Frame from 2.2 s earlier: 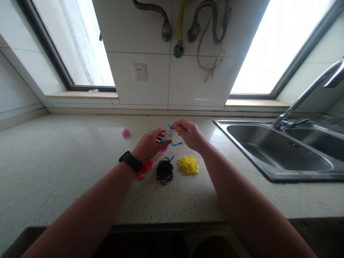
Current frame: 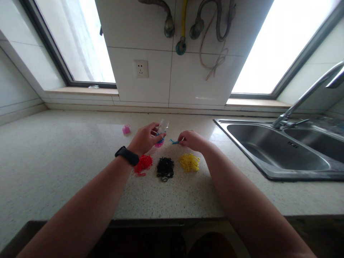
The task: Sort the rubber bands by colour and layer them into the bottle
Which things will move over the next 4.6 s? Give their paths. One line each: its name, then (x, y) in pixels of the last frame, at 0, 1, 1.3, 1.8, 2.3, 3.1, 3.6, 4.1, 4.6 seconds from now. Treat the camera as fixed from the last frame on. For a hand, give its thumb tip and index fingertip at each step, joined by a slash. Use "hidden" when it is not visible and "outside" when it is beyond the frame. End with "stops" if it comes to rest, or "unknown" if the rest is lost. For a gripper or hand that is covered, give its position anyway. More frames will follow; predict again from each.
small clear plastic bottle: (161, 133) (160, 131) (161, 130) (166, 134) (167, 138) (168, 136) (181, 127) (183, 128) (187, 125)
blue rubber bands: (175, 142) (173, 138) (171, 141) (177, 127) (174, 128) hidden hidden hidden hidden
left hand: (165, 135)/(163, 127) (163, 130)/(162, 126) (162, 127)/(165, 127) (166, 134)/(171, 128) (170, 139)/(171, 132) (170, 135)/(173, 129) (155, 121)/(160, 124) (159, 124)/(163, 128) (159, 125)/(162, 130)
right hand: (181, 142)/(179, 143) (176, 138)/(174, 138) (173, 142)/(172, 142) (178, 131)/(179, 129) (178, 126)/(173, 128) (170, 130)/(169, 125) (179, 125)/(183, 121) (181, 123)/(185, 121) (190, 117)/(186, 115)

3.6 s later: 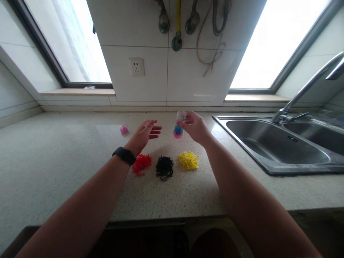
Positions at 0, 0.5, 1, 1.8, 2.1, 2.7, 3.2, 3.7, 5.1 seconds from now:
small clear plastic bottle: (180, 125) (181, 127) (185, 123) (189, 121) (186, 123) (172, 131) (167, 130) (172, 127) (161, 138)
left hand: (153, 120)/(157, 123) (157, 123)/(161, 127) (156, 124)/(160, 129) (159, 127)/(162, 131) (157, 126)/(160, 130) (170, 144)/(169, 137) (168, 142)/(170, 139) (146, 150)/(149, 142) (133, 132)/(135, 131)
right hand: (177, 123)/(181, 119) (179, 121)/(183, 119) (188, 115)/(183, 113) (191, 113)/(187, 109) (186, 117)/(185, 112) (170, 128)/(176, 120) (166, 137)/(165, 133) (170, 134)/(170, 129) (161, 148)/(162, 141)

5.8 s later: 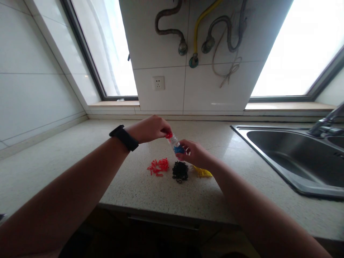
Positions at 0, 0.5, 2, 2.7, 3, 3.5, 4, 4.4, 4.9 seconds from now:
bunch of red rubber bands: (169, 135) (169, 137) (173, 138) (179, 136) (182, 136) (180, 143) (180, 146) (180, 148) (179, 150)
left hand: (167, 136)/(171, 139) (166, 137)/(169, 138) (168, 134)/(174, 135) (175, 123)/(183, 121) (170, 118)/(175, 115) (172, 138)/(180, 136) (174, 142)/(179, 142) (174, 147)/(183, 149) (168, 155)/(181, 153)
right hand: (177, 156)/(177, 150) (177, 157)/(178, 152) (178, 154)/(177, 149) (178, 150)/(177, 146) (180, 149)/(179, 145) (179, 153)/(178, 148) (179, 153)/(178, 147) (180, 155)/(179, 151) (179, 157)/(178, 154)

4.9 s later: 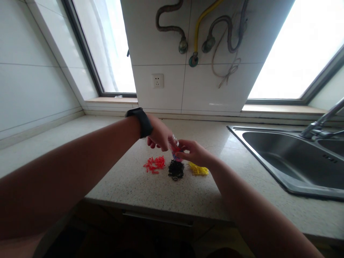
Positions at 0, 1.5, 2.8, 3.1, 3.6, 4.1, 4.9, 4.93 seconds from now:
small clear plastic bottle: (175, 148) (183, 139) (183, 140) (182, 141) (179, 142) (179, 143) stops
bunch of red rubber bands: (175, 148) (183, 140) (183, 141) (182, 142) (179, 143) (179, 144) hidden hidden
small bunch of red rubber bands: hidden hidden (151, 163) (153, 161) (158, 125) (177, 125) (176, 132) (176, 133)
left hand: (164, 153)/(178, 151) (152, 154)/(155, 150) (152, 162)/(152, 163) (153, 159)/(152, 160) (156, 126)/(156, 126) (174, 122)/(174, 124) (175, 129)/(179, 132) (175, 129)/(178, 132)
right hand: (176, 155)/(175, 152) (184, 143)/(179, 136) (185, 142)/(179, 136) (183, 142)/(179, 136) (181, 144)/(177, 138) (181, 146)/(176, 140) stops

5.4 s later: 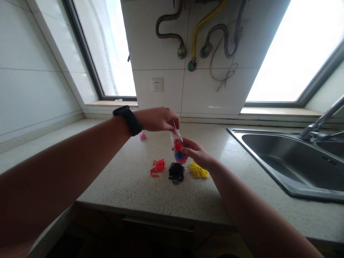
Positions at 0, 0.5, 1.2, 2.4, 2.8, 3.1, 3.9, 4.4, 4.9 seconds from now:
small clear plastic bottle: (179, 147) (179, 144) (168, 140) (156, 135) (156, 135) (160, 139) (162, 142) stops
small bunch of red rubber bands: hidden hidden hidden (160, 165) (156, 154) (166, 129) (167, 132) (166, 133) (162, 141)
left hand: (176, 132)/(179, 131) (181, 123)/(184, 119) (167, 152)/(170, 143) (156, 142)/(157, 139) (156, 142)/(156, 139) (158, 148)/(159, 142) (159, 152)/(160, 146) stops
right hand: (180, 149)/(174, 143) (181, 147)/(176, 141) (168, 146)/(166, 139) (163, 164)/(159, 165) (158, 155)/(157, 155) (165, 132)/(167, 130) (168, 132)/(166, 129) stops

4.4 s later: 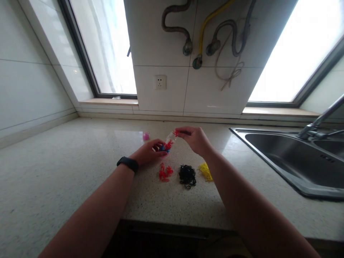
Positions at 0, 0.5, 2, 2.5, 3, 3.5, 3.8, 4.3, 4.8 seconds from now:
small clear plastic bottle: (169, 143) (168, 143) (164, 139) (169, 144) (171, 144) (169, 144) (169, 144) (166, 139) (175, 130)
small bunch of red rubber bands: (175, 133) (170, 143) hidden hidden hidden hidden hidden hidden hidden
bunch of red rubber bands: (166, 171) (166, 171) (164, 167) (178, 129) (176, 128) (176, 127) (173, 132) (167, 134) (178, 126)
left hand: (166, 154)/(166, 147) (166, 153)/(166, 146) (165, 147)/(164, 143) (168, 154)/(168, 148) (170, 156)/(169, 150) (169, 153)/(168, 147) (168, 153)/(168, 147) (167, 149)/(168, 144) (162, 144)/(163, 137)
right hand: (176, 134)/(174, 130) (177, 134)/(173, 131) (165, 168)/(161, 169) (177, 128)/(178, 125) (175, 128)/(175, 126) (175, 128)/(175, 128) (174, 129)/(173, 129) (177, 128)/(174, 127) (171, 136)/(173, 132)

